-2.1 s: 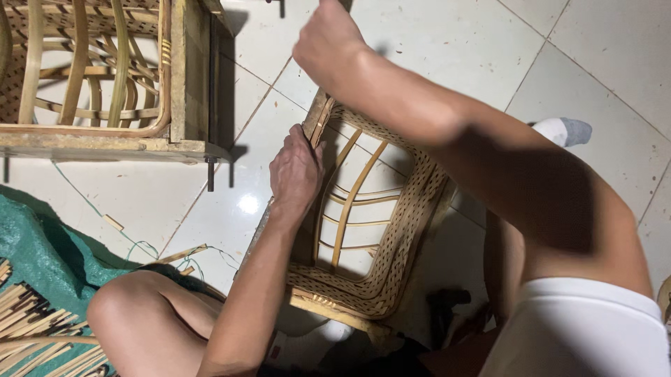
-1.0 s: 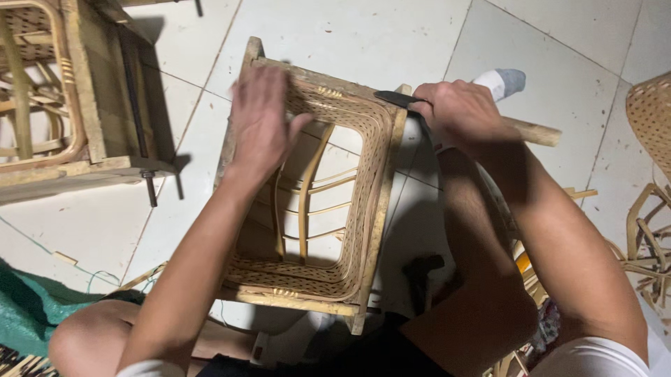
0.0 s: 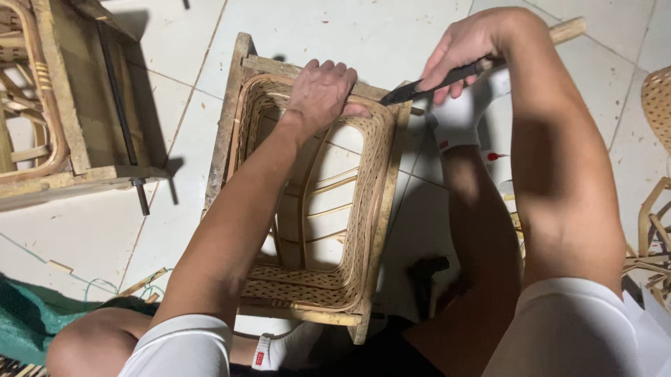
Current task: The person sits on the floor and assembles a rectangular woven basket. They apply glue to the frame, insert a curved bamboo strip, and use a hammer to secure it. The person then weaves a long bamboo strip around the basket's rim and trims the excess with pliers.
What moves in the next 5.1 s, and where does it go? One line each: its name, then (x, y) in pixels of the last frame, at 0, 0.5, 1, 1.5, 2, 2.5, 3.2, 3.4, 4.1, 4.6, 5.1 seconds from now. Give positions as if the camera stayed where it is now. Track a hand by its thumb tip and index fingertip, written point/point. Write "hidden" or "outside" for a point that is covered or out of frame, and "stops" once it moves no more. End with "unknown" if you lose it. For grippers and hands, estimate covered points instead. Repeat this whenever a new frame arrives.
woven basket in wooden mold: (309, 194) (289, 188) (289, 194) (286, 191) (290, 193) (296, 193) (286, 231) (279, 246) (279, 246) (293, 211) (290, 203)
wooden-handled knife: (482, 65) (449, 187) (426, 238) (420, 233) (435, 222) (455, 230) (413, 368) outside (508, 356) hidden hidden
left hand: (368, 119)/(341, 81) (365, 114)/(349, 55) (371, 212)/(357, 185) (384, 226)/(349, 189) (381, 232)/(349, 193) (327, 225)/(302, 188) (244, 261)/(211, 234) (248, 241)/(201, 211) (316, 315)/(307, 267) (319, 310)/(305, 277) (318, 316)/(316, 277)
right hand: (424, 91)/(427, 93) (428, 147)/(423, 153) (394, 203)/(398, 214) (387, 201)/(391, 215) (406, 190)/(410, 203) (434, 199)/(427, 207) (405, 331)/(400, 317) (406, 336)/(401, 335) (500, 349)/(501, 336) (471, 346)/(491, 336) (490, 330)/(507, 323)

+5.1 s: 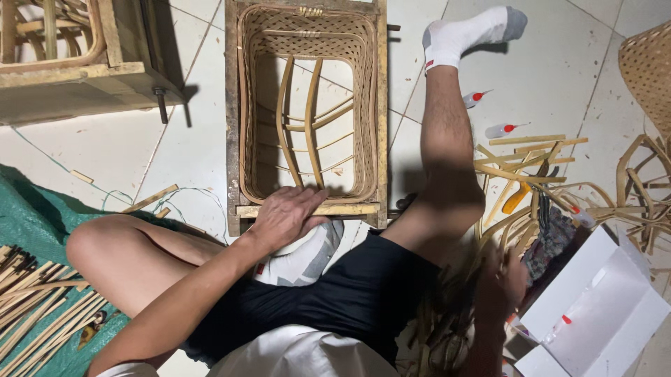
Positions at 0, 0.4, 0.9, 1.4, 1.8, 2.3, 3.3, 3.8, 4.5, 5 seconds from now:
woven basket in wooden mold: (308, 113) (308, 109) (318, 109) (294, 124) stops
bent bamboo hoop: (52, 285) (52, 285) (52, 285) (52, 285) outside outside stops
long bamboo strip: hidden hidden hidden hidden hidden hidden hidden outside (187, 255) (198, 303)
left hand: (328, 219)/(328, 184) (271, 100)/(205, 66) (257, 102)/(234, 94) outside/(3, 306) (77, 310)/(95, 314) (3, 344)/(7, 348) (1, 296)/outside (76, 239)/(51, 238) (30, 321)/(36, 304) outside
right hand: (484, 251)/(500, 246) (355, 110)/(404, 90) (370, 102)/(385, 101) (403, 134)/(412, 125) (326, 144)/(325, 126) (309, 137)/(312, 123) (340, 144)/(341, 132) (303, 187)/(298, 172) (363, 106)/(373, 88) (388, 100)/(396, 97)

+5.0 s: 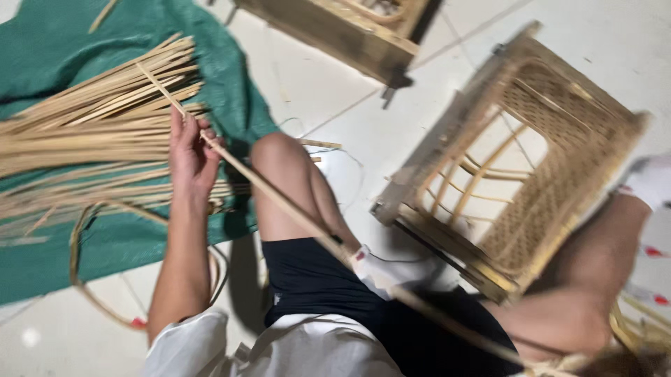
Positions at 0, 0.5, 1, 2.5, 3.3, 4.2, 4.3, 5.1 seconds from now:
woven basket in wooden mold: (508, 173) (508, 173) (508, 173) (503, 172) (494, 174) (507, 176) (508, 173) (492, 168)
long bamboo strip: (330, 243) outside (400, 361) (461, 240) (461, 251) (472, 256) (467, 255) (447, 253)
left hand: (191, 118)/(176, 98) (400, 163)/(418, 156) (352, 223)/(348, 191) (433, 173)/(450, 122) (439, 231)/(408, 216) (595, 111)/(638, 90) (615, 103)/(645, 88) (573, 106)/(571, 107)
right hand: (613, 205)/(613, 205) (603, 197)/(544, 203) (523, 353)/(545, 346) (552, 193)/(583, 179) (544, 198)/(573, 182) (557, 205)/(587, 189) (557, 207)/(589, 190) (553, 196)/(597, 200)

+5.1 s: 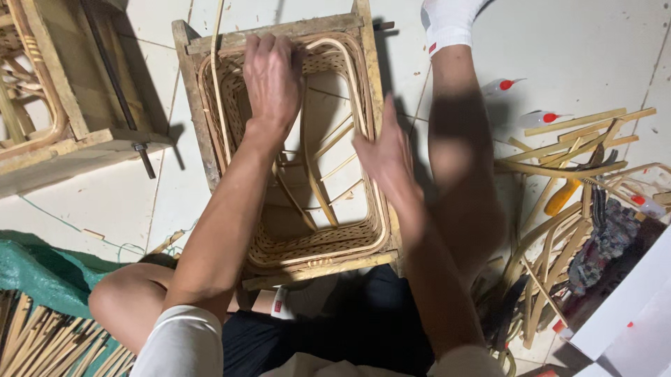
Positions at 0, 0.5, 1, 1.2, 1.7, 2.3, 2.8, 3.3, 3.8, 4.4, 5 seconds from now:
long bamboo strip: (323, 257) (320, 257) (322, 253) (322, 252) (323, 255) (319, 254) (326, 247) (333, 244) (331, 245) (325, 256) (333, 250)
left hand: (291, 49)/(292, 50) (303, 60)/(286, 17) (328, 56)/(290, 26) (331, 53)/(290, 35) (326, 59)/(287, 36) (302, 69)/(269, 14) (222, 115)/(199, 66) (225, 118)/(199, 71) (224, 120)/(200, 72) (215, 122)/(184, 79) (211, 83)/(173, 75)
right hand: (356, 130)/(397, 92) (351, 89)/(372, 71) (343, 63)/(354, 44) (334, 53)/(354, 31) (328, 100)/(383, 50) (339, 181)/(379, 150) (271, 286)/(267, 244) (265, 262)/(273, 248) (268, 261)/(269, 248) (222, 38)/(214, 15) (241, 57)/(240, 54)

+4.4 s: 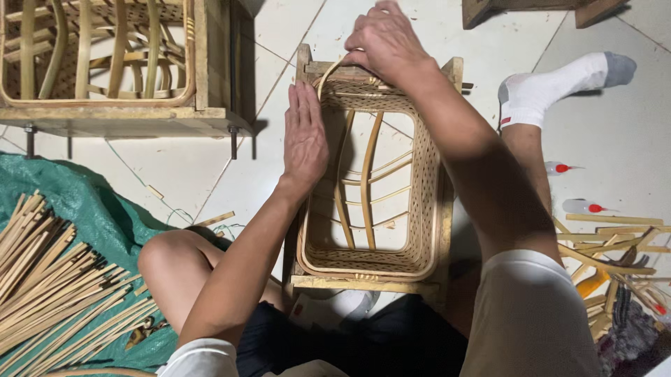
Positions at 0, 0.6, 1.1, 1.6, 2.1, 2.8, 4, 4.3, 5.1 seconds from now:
long bamboo strip: (365, 273) (371, 271) (370, 265) (371, 264) (367, 262) (371, 259) (363, 276) (367, 269) (366, 278)
left hand: (311, 126)/(306, 85) (320, 95)/(291, 78) (317, 97)/(298, 82) (321, 98)/(301, 84) (320, 94)/(299, 79) (317, 95)/(300, 78) (348, 88)/(363, 76) (351, 96)/(361, 91) unknown
right hand: (348, 64)/(349, 46) (353, 83)/(353, 80) (329, 78)/(325, 64) (328, 80)/(322, 70) (302, 170)/(318, 187) (301, 281)/(313, 247) (406, 86)/(407, 82) (414, 115)/(425, 91) (583, 281)/(636, 296)

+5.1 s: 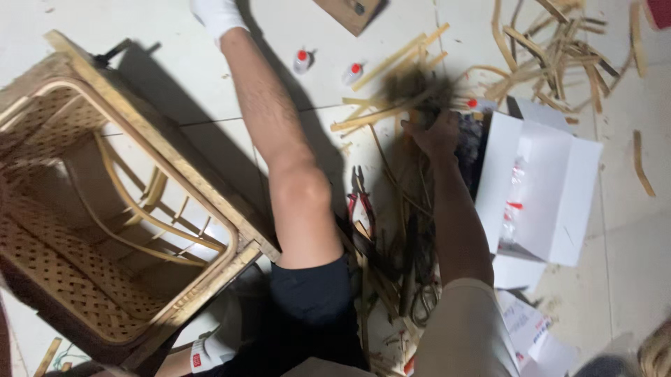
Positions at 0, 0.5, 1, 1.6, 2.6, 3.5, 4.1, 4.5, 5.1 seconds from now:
woven basket in wooden mold: (105, 228) (119, 226) (93, 223) (67, 229) (74, 225) (67, 241) (62, 230) (57, 225) (61, 243)
long bamboo strip: (183, 311) (194, 311) (184, 310) (153, 320) (174, 313) (159, 327) (147, 317) (146, 310) (147, 326)
orange-handled cutting pliers: (421, 113) (463, 225) (140, 263) (41, 178) hidden (378, 173) stops
right hand: (405, 122)/(445, 101) (287, 102)/(305, 65) (134, 282)/(111, 259) (36, 215)/(46, 199) (207, 221)/(216, 195) (44, 162)/(55, 165) outside outside outside

